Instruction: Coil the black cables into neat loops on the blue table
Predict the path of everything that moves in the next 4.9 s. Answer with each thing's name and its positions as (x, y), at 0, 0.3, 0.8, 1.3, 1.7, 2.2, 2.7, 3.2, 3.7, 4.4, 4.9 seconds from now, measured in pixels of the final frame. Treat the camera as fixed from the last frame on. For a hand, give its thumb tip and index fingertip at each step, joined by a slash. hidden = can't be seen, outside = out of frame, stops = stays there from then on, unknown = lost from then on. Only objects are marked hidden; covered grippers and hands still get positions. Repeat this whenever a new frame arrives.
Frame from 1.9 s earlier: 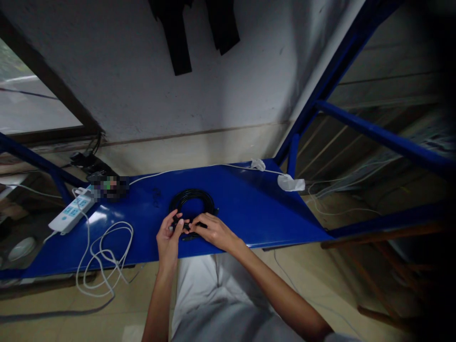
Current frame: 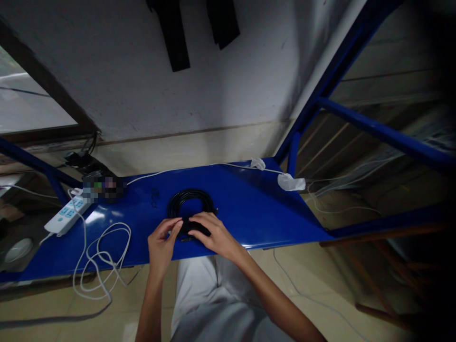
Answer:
single coiled black cable: (191, 208) (190, 207) (192, 207) (201, 206) (214, 205) stops
stack of coiled black cables: (191, 212) (190, 211) (192, 211) (201, 210) (214, 209) stops
left hand: (180, 222)/(180, 218) (162, 207)/(159, 205) (166, 212)/(163, 204) (188, 219)/(184, 207) (200, 218)/(196, 205) (195, 216)/(191, 204) (193, 222)/(192, 210) (174, 231)/(173, 224) (172, 232)/(172, 227) stops
right hand: (190, 236)/(187, 221) (189, 245)/(187, 224) (191, 243)/(189, 224) (204, 237)/(202, 222) (222, 235)/(224, 208) (237, 207)/(235, 196) (237, 211)/(235, 201) (259, 212)/(261, 213) stops

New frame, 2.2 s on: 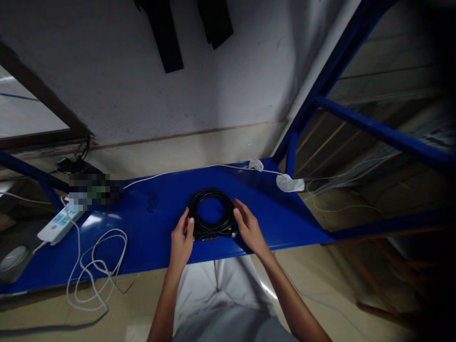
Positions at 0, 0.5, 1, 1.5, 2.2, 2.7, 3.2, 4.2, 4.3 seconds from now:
left hand: (192, 221)/(188, 208) (190, 227)/(189, 214) (171, 237)/(170, 229) (169, 237)/(169, 232) stops
right hand: (234, 211)/(233, 198) (235, 214)/(232, 204) (257, 215)/(259, 215) stops

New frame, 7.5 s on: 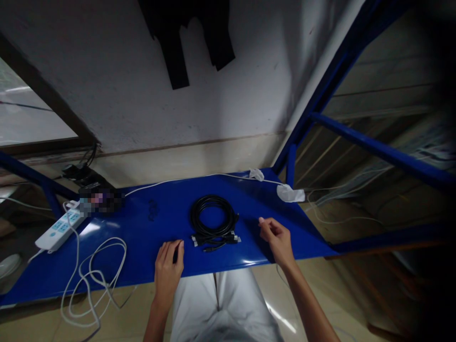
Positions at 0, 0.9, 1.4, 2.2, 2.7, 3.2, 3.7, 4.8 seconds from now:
single coiled black cable: (212, 216) (212, 216) (212, 216) (217, 213) (226, 210) (226, 211) (230, 200) (182, 232)
stack of coiled black cables: (213, 219) (213, 219) (213, 219) (217, 216) (226, 214) stops
left hand: (181, 246)/(183, 244) (181, 245)/(183, 243) (181, 244)/(183, 242) (207, 238)/(204, 230) (196, 241)/(198, 232) (177, 248)/(178, 241) (176, 250)/(178, 242) (184, 263)/(190, 259)
right hand: (260, 220)/(261, 228) (260, 221)/(261, 228) (256, 222)/(255, 226) (218, 237)/(216, 227) (231, 231)/(228, 221) (233, 225)/(230, 220) (235, 213)/(233, 209) (189, 256)/(185, 250)

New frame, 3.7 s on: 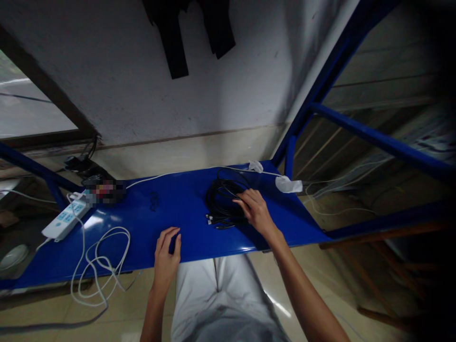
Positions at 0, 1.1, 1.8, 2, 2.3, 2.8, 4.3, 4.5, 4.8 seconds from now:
single coiled black cable: (229, 190) (184, 220) (184, 224) (183, 222) (186, 219) (199, 216) (202, 213) stops
stack of coiled black cables: (226, 204) (226, 204) (227, 203) (229, 201) (240, 196) (247, 192) stops
left hand: (178, 237)/(180, 230) (186, 249)/(191, 245) (178, 248)/(181, 239) (177, 244)/(180, 237) (179, 240)/(182, 233) (193, 236)/(196, 230) (180, 225)/(179, 217) (168, 214)/(166, 206) (158, 206)/(158, 202)
right hand: (235, 202)/(233, 199) (191, 242)/(187, 237) (201, 231)/(202, 209) (213, 225)/(214, 206) (226, 217)/(227, 201) (211, 237)/(210, 219) (218, 228)/(211, 224) (218, 229)/(210, 225) (219, 230)/(213, 227)

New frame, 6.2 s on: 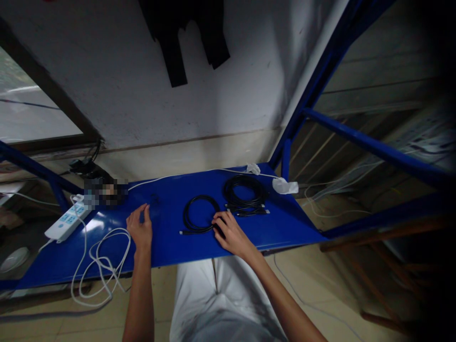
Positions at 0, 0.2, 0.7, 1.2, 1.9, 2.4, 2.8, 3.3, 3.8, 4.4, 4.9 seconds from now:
single coiled black cable: (202, 215) (202, 214) (202, 213) (202, 212) (202, 212) (203, 213) (202, 213) (202, 213) (201, 213) (200, 210) (195, 204)
small black cable tie: (148, 205) (154, 206) (200, 221) (199, 219) (200, 219) (201, 223) (204, 222) (206, 222) (206, 220) (221, 210) (202, 217)
left hand: (149, 207)/(147, 205) (156, 210)/(153, 208) (199, 224)/(197, 220) (197, 223)/(197, 219) (198, 222)/(196, 218) (197, 222)/(196, 218) (202, 224)/(203, 222) (203, 224)/(203, 221) (204, 231)/(201, 217) (200, 226)/(201, 224) (199, 218)/(201, 209)
right hand: (216, 228)/(212, 225) (212, 229)/(210, 223) (202, 225)/(203, 222) (200, 228)/(199, 226) (202, 228)/(201, 229) (206, 223)/(204, 222) (206, 223)/(207, 216) (207, 224)/(209, 225) (208, 223)/(211, 223) (223, 212)/(224, 212) (206, 221)/(204, 220)

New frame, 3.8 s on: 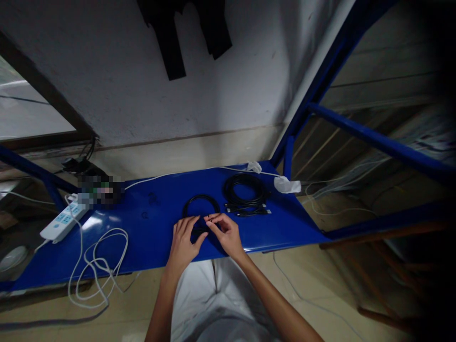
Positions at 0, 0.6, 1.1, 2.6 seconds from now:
single coiled black cable: (201, 213) (200, 210) (195, 204) (196, 207)
small black cable tie: (206, 220) (221, 210) (202, 218) (205, 219)
left hand: (204, 231)/(201, 217) (200, 226)/(201, 224) (199, 218)/(201, 209) (200, 220)/(205, 217)
right hand: (208, 224)/(212, 224) (223, 212)/(225, 212) (206, 221)/(204, 221) (206, 221)/(210, 219)

